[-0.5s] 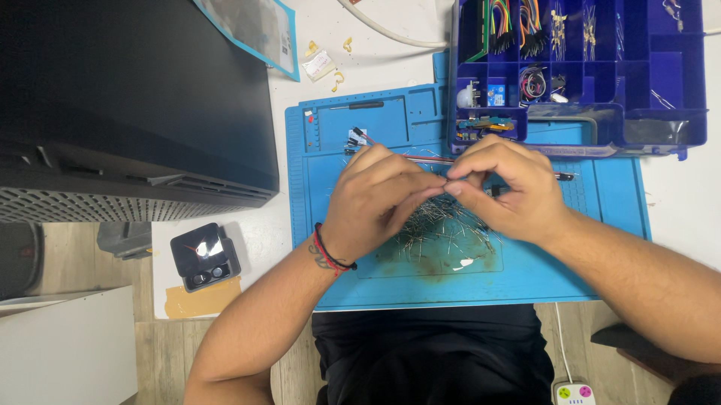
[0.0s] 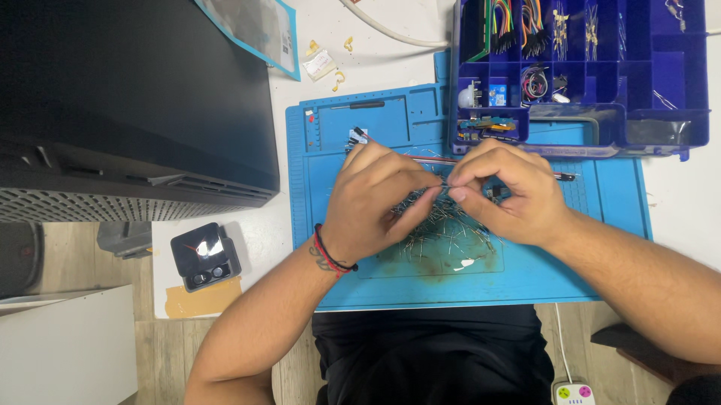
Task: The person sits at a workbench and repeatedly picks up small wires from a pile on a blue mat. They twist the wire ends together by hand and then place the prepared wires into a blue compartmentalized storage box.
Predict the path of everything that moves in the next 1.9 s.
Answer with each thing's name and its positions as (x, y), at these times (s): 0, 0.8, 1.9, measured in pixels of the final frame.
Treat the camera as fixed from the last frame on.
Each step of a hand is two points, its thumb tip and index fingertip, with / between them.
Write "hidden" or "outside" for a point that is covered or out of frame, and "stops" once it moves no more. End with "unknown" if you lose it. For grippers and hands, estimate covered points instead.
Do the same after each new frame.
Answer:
left hand: (438, 189)/(440, 183) (437, 185)/(439, 176) (435, 186)/(436, 164)

